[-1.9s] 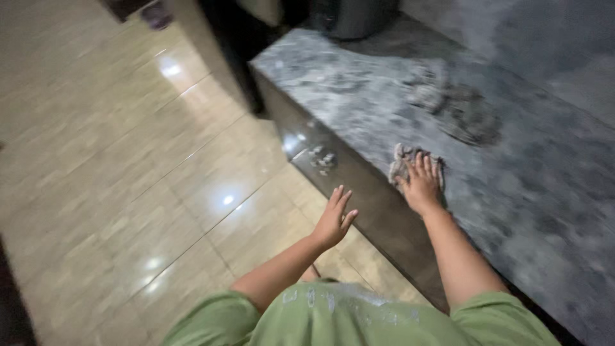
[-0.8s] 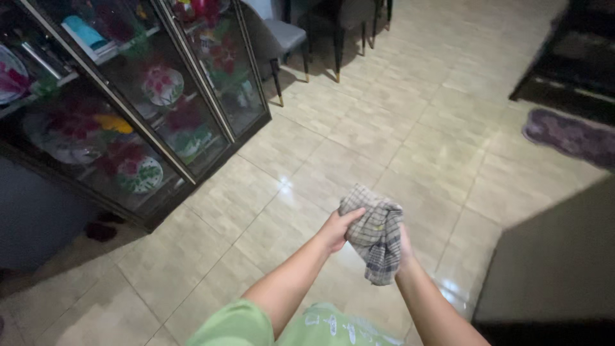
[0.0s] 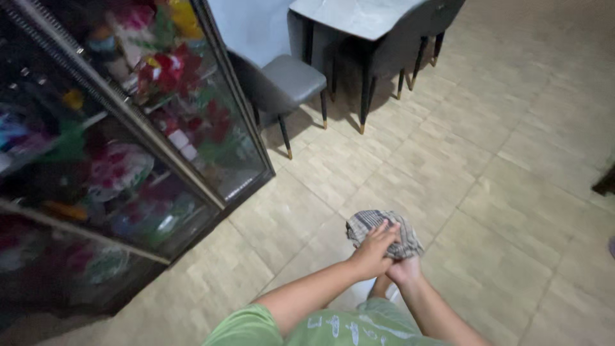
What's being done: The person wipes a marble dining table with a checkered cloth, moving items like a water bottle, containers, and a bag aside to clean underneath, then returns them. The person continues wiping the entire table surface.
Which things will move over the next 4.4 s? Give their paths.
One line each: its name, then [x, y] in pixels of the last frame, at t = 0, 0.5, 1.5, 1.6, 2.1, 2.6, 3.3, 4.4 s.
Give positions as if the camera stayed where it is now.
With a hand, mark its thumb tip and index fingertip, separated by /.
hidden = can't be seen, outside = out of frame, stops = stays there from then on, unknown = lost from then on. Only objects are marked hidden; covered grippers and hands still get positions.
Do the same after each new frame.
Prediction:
checkered cloth: [382, 235] [381, 100] [379, 22] [387, 16] [394, 17] [390, 19] [361, 23] [343, 15]
left hand: [389, 259]/[397, 242] [397, 110]/[396, 98] [348, 33]/[345, 32] [347, 31]/[345, 29] [352, 25]/[353, 18] [354, 20]/[357, 13] [350, 15]/[352, 9] [342, 21]/[345, 14]
right hand: [403, 225]/[383, 216] [394, 100]/[382, 99] [366, 26]/[369, 20] [374, 19]/[380, 13] [380, 20]/[390, 14] [377, 21]/[389, 16] [348, 29]/[357, 20] [348, 17]/[350, 10]

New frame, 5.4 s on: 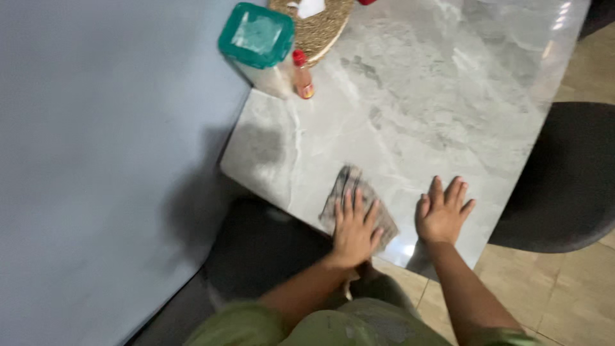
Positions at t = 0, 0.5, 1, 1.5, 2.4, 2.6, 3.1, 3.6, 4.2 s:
checkered cloth: [357, 207] [359, 129] [360, 142] [317, 172] [255, 167] [263, 130] [340, 160] [410, 203] [390, 50]
left hand: [382, 230]/[377, 199] [380, 133]/[372, 107] [381, 149]/[372, 122] [335, 177]/[323, 148] [275, 160]/[247, 145] [278, 126]/[252, 111] [355, 177]/[336, 142] [360, 164]/[357, 144] [336, 157]/[327, 130]
right hand: [423, 196]/[437, 178] [419, 198]/[434, 178] [422, 197]/[437, 178] [423, 198]/[437, 178] [423, 198]/[437, 177] [422, 199]/[436, 180] [423, 199]/[437, 180] [403, 211]/[412, 186] [368, 48]/[389, 29]

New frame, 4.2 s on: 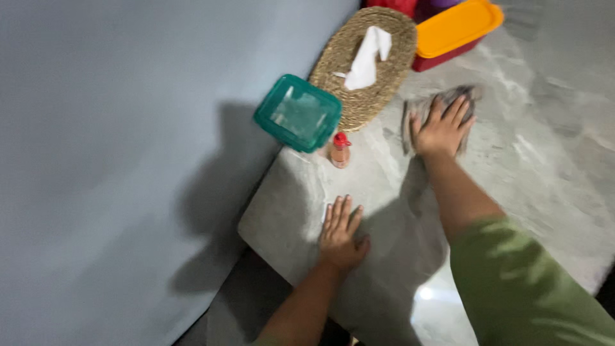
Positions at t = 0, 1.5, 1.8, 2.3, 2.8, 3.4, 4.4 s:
checkered cloth: [438, 121] [453, 112] [460, 152] [475, 299] [515, 137] [515, 258] [595, 128]
left hand: [365, 238]/[359, 205] [407, 239]/[392, 203] [406, 237]/[392, 200] [404, 236]/[391, 200] stops
right hand: [414, 116]/[439, 98] [426, 108]/[448, 88] [435, 155]/[457, 132] [445, 295]/[477, 272] [484, 128]/[523, 112] [482, 251]/[521, 234] [560, 114]/[598, 106]

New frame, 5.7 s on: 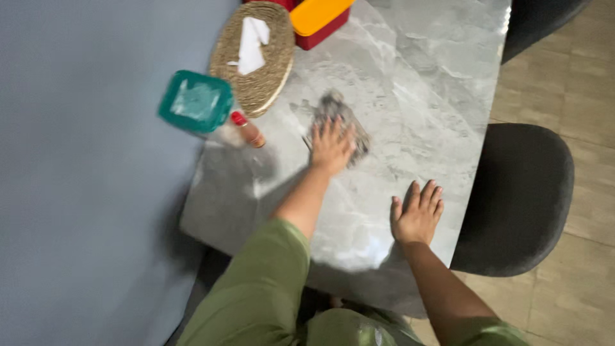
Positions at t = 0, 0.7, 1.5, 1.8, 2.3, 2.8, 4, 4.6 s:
checkered cloth: [336, 131] [325, 144] [390, 237] [416, 149] [451, 78] [401, 69] [391, 69] [391, 68]
red container with orange lid: [321, 17] [321, 17] [321, 17] [321, 17] [321, 17] [324, 10] [297, 96] [297, 96]
left hand: [355, 146]/[353, 124] [348, 161]/[340, 137] [419, 239]/[400, 221] [449, 160]/[434, 141] [489, 75]/[466, 63] [428, 53]/[402, 52] [415, 52]/[391, 54] [416, 51]/[391, 52]
right hand: [396, 199]/[419, 183] [396, 198]/[417, 180] [519, 163]/[514, 146] [547, 102]/[536, 89] [462, 56]/[452, 49] [352, 18]/[336, 5] [329, 17]/outside [311, 14]/outside

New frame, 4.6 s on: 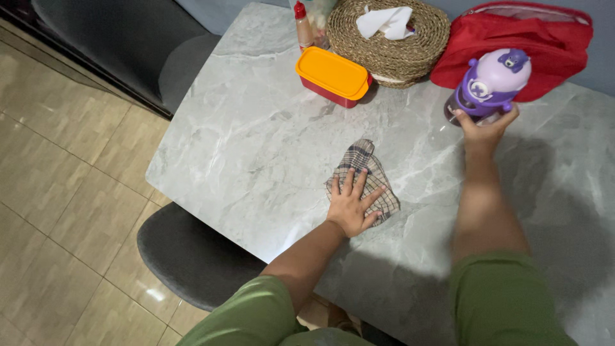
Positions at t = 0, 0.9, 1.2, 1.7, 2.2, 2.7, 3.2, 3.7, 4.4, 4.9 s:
checkered cloth: [362, 183] [363, 184] [363, 185] [362, 182] [361, 182] [365, 184] [362, 185] [405, 175] [449, 135] [466, 150]
purple water bottle: [487, 88] [388, 84] stops
red fabric bag: [514, 50] [514, 50] [514, 50] [511, 61] outside outside stops
left hand: [381, 214]/[384, 187] [381, 213]/[384, 186] [380, 214]/[383, 186] [379, 213]/[382, 186] [380, 214]/[383, 187] [381, 214]/[383, 188] [353, 180]/[354, 160] [365, 40]/[366, 35] [373, 38]/[371, 36] [381, 33]/[381, 29]
right hand: [459, 114]/[507, 99] [374, 114]/[406, 86] [404, 111]/[420, 89] [541, 90]/[584, 56] [606, 24]/outside outside [356, 190]/[369, 163] [384, 182]/[406, 160] [423, 140]/[446, 118] [445, 153]/[468, 137]

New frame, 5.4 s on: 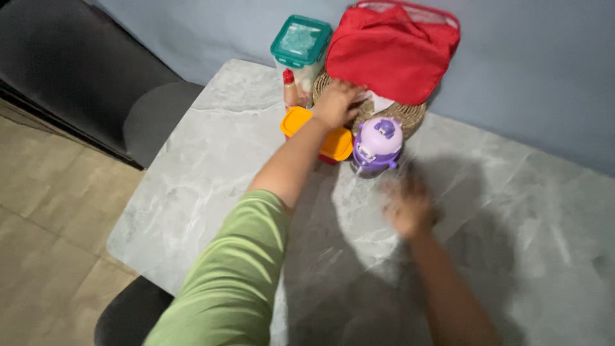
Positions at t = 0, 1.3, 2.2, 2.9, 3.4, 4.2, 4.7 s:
checkered cloth: [411, 197] [378, 343] outside outside outside outside outside
left hand: [355, 109]/[360, 91] outside outside outside outside [462, 337]/outside outside
right hand: [390, 198]/[392, 179] outside outside outside outside [565, 310]/[558, 275] [570, 309]/[563, 273]

